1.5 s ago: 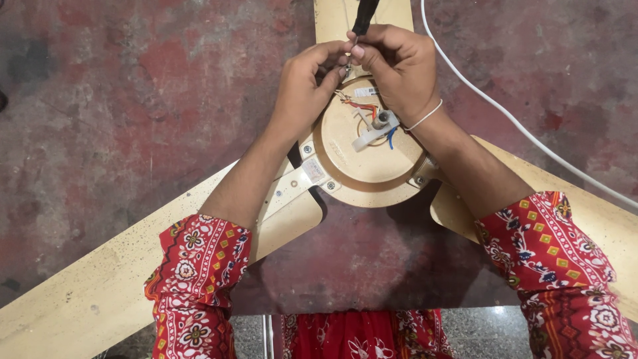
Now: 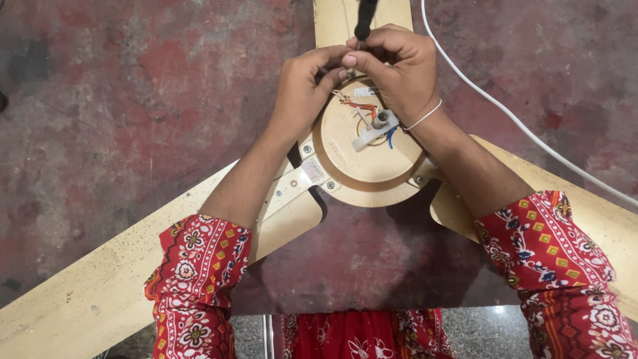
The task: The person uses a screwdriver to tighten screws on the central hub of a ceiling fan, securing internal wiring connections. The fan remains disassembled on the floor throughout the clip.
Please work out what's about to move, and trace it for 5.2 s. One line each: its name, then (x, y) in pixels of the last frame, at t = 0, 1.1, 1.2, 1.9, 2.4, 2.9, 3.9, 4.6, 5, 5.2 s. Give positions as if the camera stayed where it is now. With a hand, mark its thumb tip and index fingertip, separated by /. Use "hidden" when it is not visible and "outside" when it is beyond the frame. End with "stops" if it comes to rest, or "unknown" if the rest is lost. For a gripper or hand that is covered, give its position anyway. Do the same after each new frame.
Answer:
black-handled screwdriver: (364, 23) (385, 20) (385, 19) (381, 19) (379, 22) (364, 21) (369, 22) (378, 24) (390, 27) (385, 22)
left hand: (343, 70)/(351, 49) (344, 73)/(347, 61) (339, 76)/(350, 63) (346, 76)/(346, 62) (347, 76)/(349, 62) (345, 71)/(349, 62) (347, 71)/(350, 59) (344, 68)/(347, 59) (343, 67)/(348, 55) (342, 66)/(349, 52)
right hand: (347, 56)/(357, 52) (355, 46)/(359, 39) (356, 46)/(360, 39) (353, 48)/(355, 41) (352, 50)/(353, 39) (356, 48)/(353, 41) (352, 52)/(362, 48) (347, 57)/(352, 42) (353, 50)/(356, 27) (358, 47)/(356, 22)

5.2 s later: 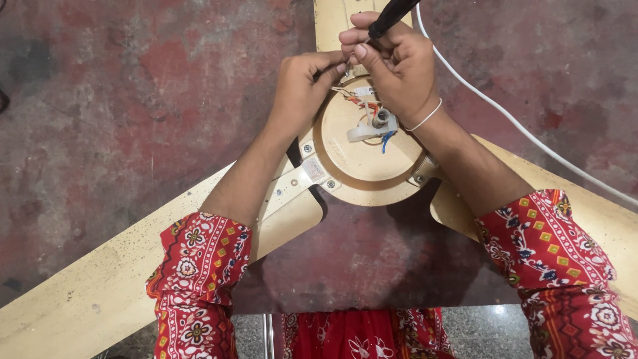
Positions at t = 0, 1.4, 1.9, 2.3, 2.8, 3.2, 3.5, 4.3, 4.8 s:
black-handled screwdriver: (385, 22) (393, 35) (383, 27) (382, 27) (382, 27) (380, 24) (372, 20) (381, 25) (384, 21)
left hand: (342, 66)/(348, 52) (343, 69)/(345, 55) (341, 70)/(348, 29) (341, 68)/(347, 25) (341, 71)/(344, 23) (344, 70)/(346, 25) stops
right hand: (358, 47)/(356, 21) (349, 53)/(361, 47) (350, 51)/(352, 40) (350, 52)/(354, 43) (351, 48)/(356, 42) (352, 50)/(355, 40) (358, 48)/(355, 34) (351, 51)/(357, 44) (356, 41)/(357, 35)

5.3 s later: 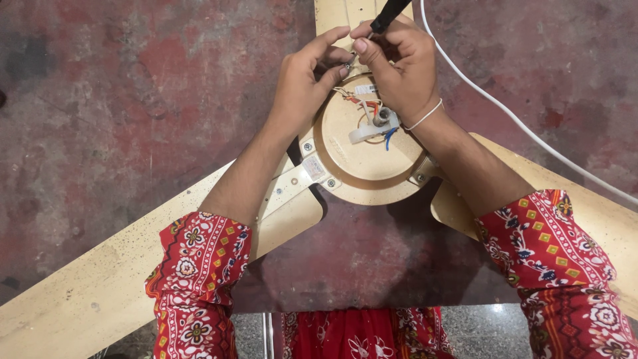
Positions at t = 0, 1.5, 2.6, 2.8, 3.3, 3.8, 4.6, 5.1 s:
black-handled screwdriver: (383, 21) (373, 22) (372, 23) (371, 24) (368, 23) (369, 22) (377, 24) (359, 14)
left hand: (342, 70)/(347, 27) (348, 70)/(352, 54) (347, 65)/(352, 54) (345, 65)/(352, 51) (350, 68)/(353, 56) stops
right hand: (355, 42)/(355, 34) (348, 50)/(363, 50) (352, 49)/(352, 42) (350, 49)/(353, 42) (347, 54)/(362, 50) (350, 50)/(356, 40) (350, 53)/(361, 47) (351, 19)/(367, 8)

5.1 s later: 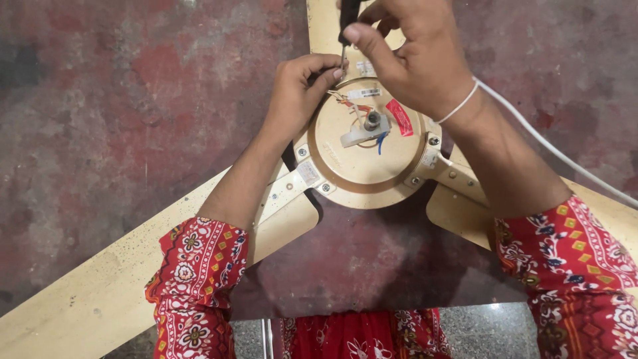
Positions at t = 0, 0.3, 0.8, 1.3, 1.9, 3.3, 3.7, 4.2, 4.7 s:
black-handled screwdriver: (348, 20) (356, 22) (354, 34) (343, 44) (347, 30) (356, 32) (359, 32) (351, 33) (344, 39)
right hand: (341, 26)/(356, 14) (367, 12)/(384, 3) (370, 18)/(390, 11) (355, 36)/(356, 15) (390, 27)/(366, 18) (391, 19)/(390, 14) (393, 19)/(397, 16) (389, 23)/(384, 18) (366, 21)/(385, 17)

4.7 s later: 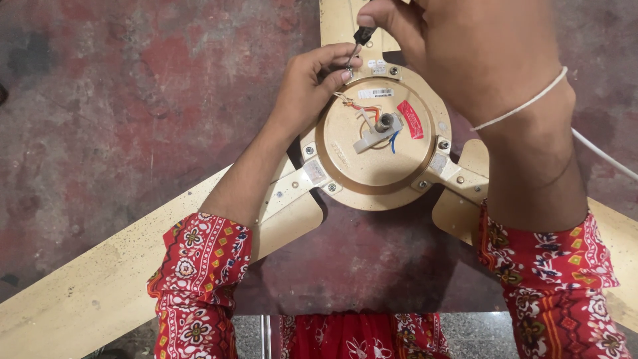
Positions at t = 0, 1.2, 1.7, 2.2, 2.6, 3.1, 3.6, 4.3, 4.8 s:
black-handled screwdriver: (364, 33) (372, 24) (372, 24) (369, 26) (365, 34) (363, 33) (361, 36) (366, 32) (374, 22)
right hand: (389, 14)/(408, 11) (408, 7)/(393, 0) (408, 7)/outside (405, 13)/(405, 5) (390, 17)/(398, 9) (384, 13)/(394, 4) (381, 20)/(405, 7) (385, 13)/(396, 10) (417, 11)/(421, 8)

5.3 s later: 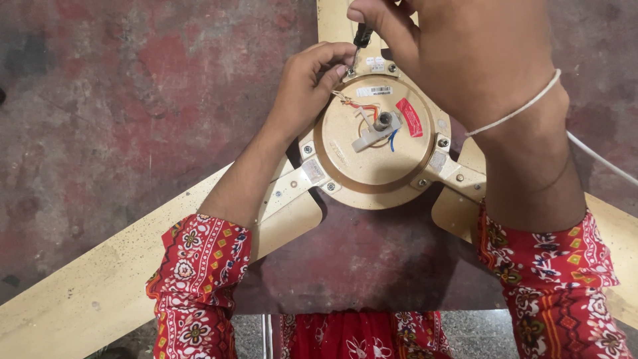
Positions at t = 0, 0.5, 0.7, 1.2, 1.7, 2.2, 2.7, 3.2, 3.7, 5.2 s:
black-handled screwdriver: (363, 33) (364, 34) (357, 38) (372, 26) (371, 28) (375, 26) (370, 28) (371, 24) (368, 23) (358, 25)
right hand: (377, 16)/(406, 15) (373, 15)/(405, 10) (381, 30)/(389, 17) (428, 25)/(384, 6) (423, 21)/(386, 8) (427, 26)/(392, 11) (417, 21)/(389, 13) (413, 21)/(398, 14) (409, 17)/(396, 6) (401, 20)/outside

